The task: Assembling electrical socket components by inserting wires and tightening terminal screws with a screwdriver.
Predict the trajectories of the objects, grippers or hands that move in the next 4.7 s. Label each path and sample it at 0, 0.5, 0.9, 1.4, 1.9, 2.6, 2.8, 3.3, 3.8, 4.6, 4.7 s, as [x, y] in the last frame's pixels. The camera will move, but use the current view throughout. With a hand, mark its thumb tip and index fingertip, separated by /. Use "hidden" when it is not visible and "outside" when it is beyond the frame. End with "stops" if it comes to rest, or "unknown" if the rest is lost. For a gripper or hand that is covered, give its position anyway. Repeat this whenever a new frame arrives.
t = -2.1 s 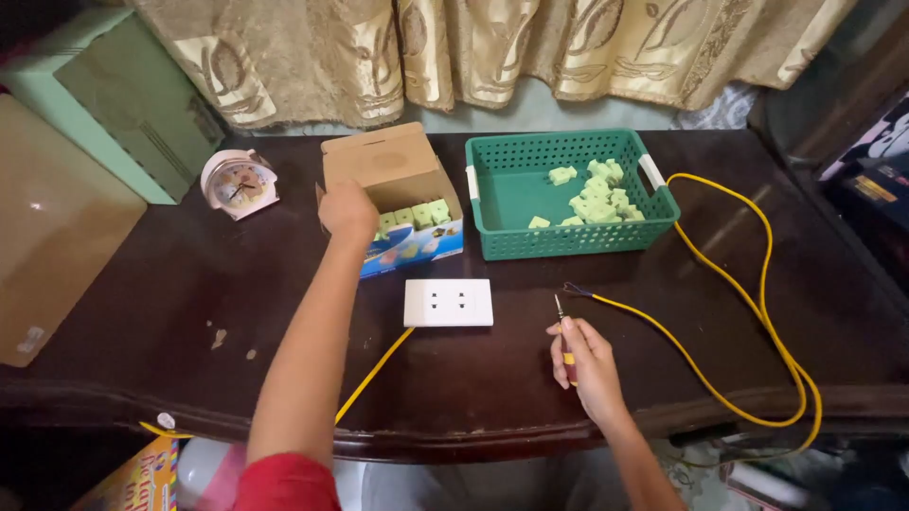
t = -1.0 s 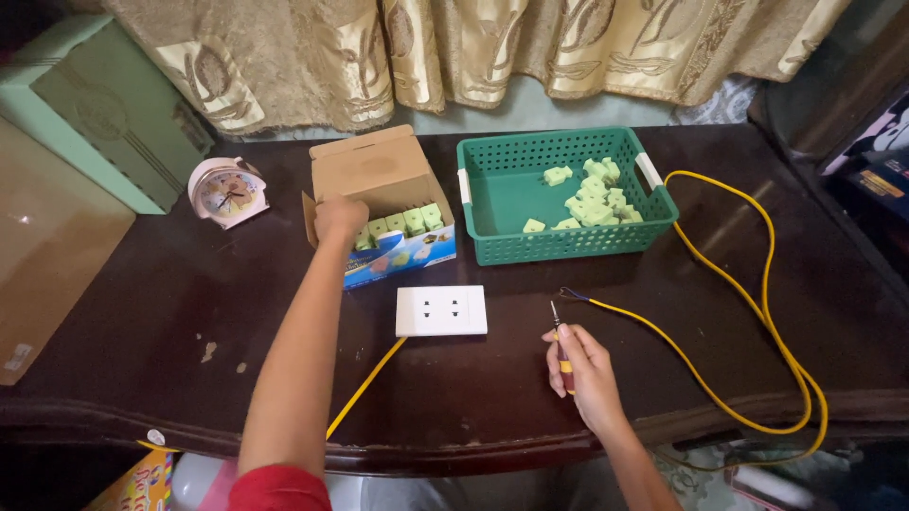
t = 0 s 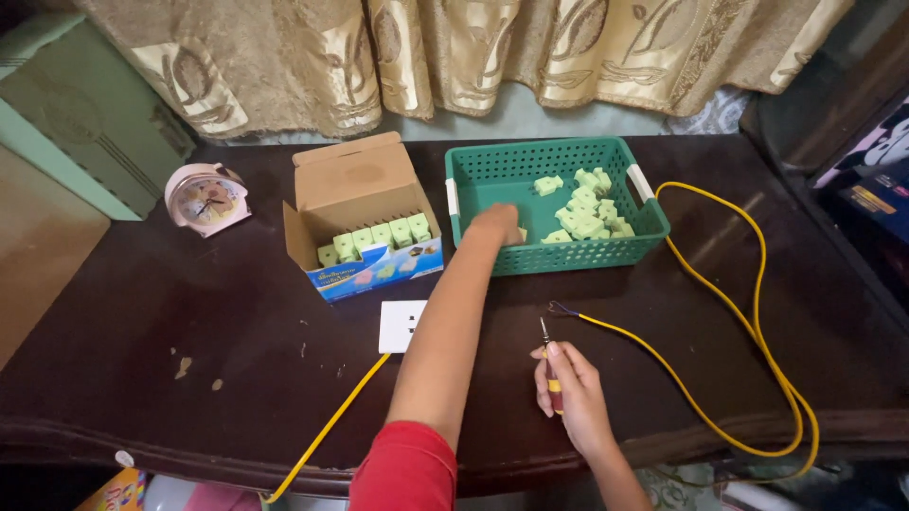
red and yellow screwdriver: [551, 373] [554, 374] [560, 377] [574, 349] [539, 357] [523, 361] stops
light green plug body: [520, 234] [533, 197] [521, 252] [515, 382] [513, 387] [511, 388] [511, 389] [507, 386] [507, 390] [507, 383] [508, 381]
left hand: [517, 241]/[510, 232] [536, 198]/[535, 179] [506, 248]/[510, 226] [516, 389]/[513, 381] [516, 403]/[509, 372] [515, 403]/[505, 374] [514, 404]/[505, 378] [512, 400]/[502, 375] [511, 399]/[507, 375] [510, 395]/[501, 368] [510, 393]/[503, 366]
right hand: [551, 347]/[533, 359] [553, 346]/[535, 356] [565, 348]/[541, 357] [567, 352]/[585, 339] [547, 345]/[545, 325] [537, 352]/[523, 309] [534, 352]/[511, 313] [518, 353]/[529, 337] [536, 344]/[512, 321] [513, 352]/[527, 321] [512, 348]/[529, 332]

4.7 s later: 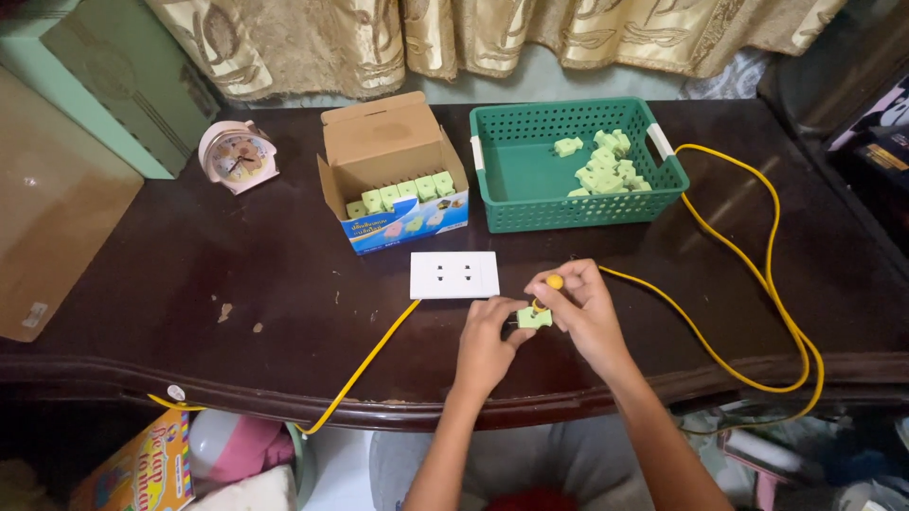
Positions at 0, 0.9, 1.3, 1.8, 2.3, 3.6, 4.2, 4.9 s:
red and yellow screwdriver: [545, 294] [544, 288] [542, 287] [547, 286] [549, 283] [574, 279] stops
left hand: [533, 334]/[526, 309] [531, 331]/[526, 306] [534, 331]/[526, 304] [535, 330]/[526, 307] [534, 331]/[525, 308] [534, 340]/[528, 316] [539, 350]/[532, 345] [550, 314]/[528, 291]
right hand: [539, 287]/[555, 273] [563, 272]/[541, 254] [557, 272]/[539, 264] [553, 272]/[543, 265] [560, 267]/[550, 262] [591, 263]/[584, 259] [599, 270]/[594, 265] [604, 272]/[596, 270]

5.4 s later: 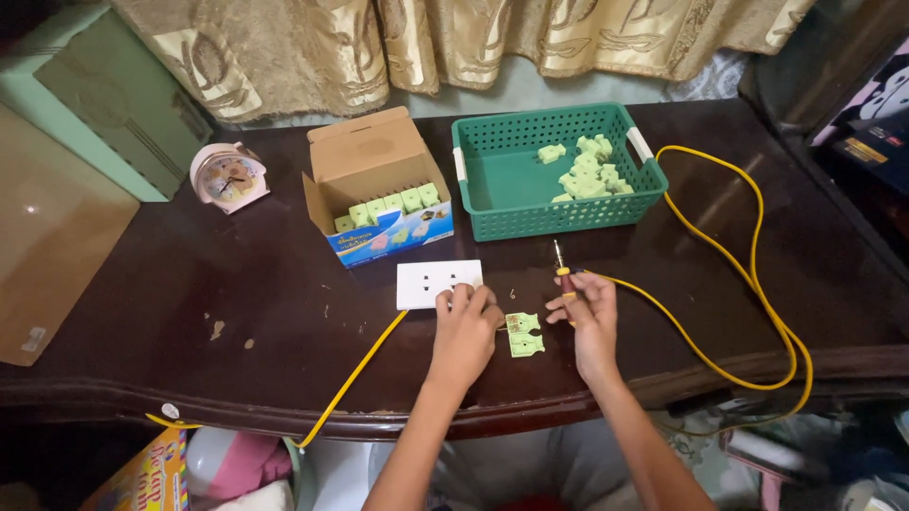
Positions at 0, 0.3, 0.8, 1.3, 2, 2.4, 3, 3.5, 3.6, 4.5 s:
red and yellow screwdriver: [565, 281] [556, 284] [539, 305] [532, 309] stops
left hand: [500, 319]/[495, 322] [499, 302]/[502, 306] [496, 297]/[491, 285] [495, 300]/[491, 291] [492, 308]/[489, 297] [494, 313]/[491, 303] stops
right hand: [567, 297]/[578, 280] [566, 291]/[554, 281] [524, 308]/[521, 294] [519, 312]/[520, 295] [516, 315]/[522, 297] stops

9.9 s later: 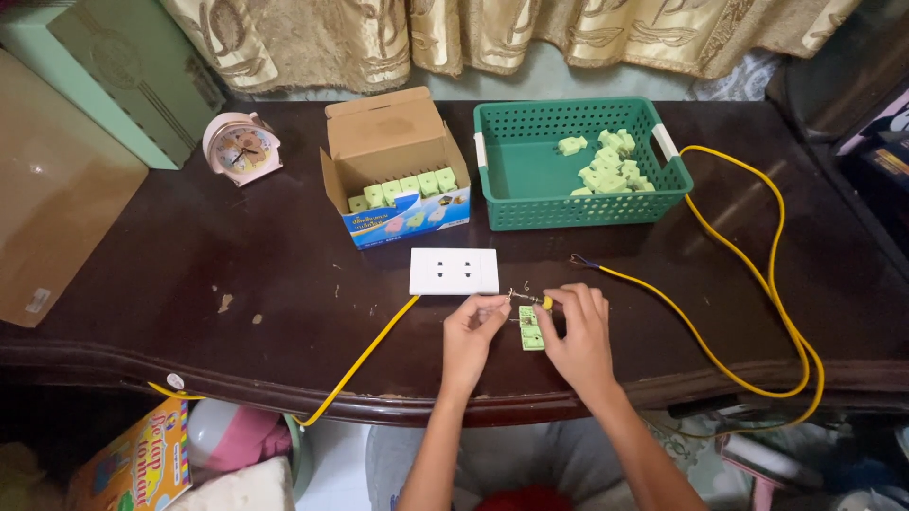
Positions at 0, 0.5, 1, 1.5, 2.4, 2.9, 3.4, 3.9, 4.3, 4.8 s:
small metal plug pin: [518, 321] [518, 321] [518, 322] [511, 292] [509, 284] [507, 287] stops
left hand: [509, 310]/[508, 299] [497, 309]/[499, 302] [514, 321]/[510, 321] [506, 300]/[504, 305] [509, 298]/[505, 286] [511, 299]/[508, 288] stops

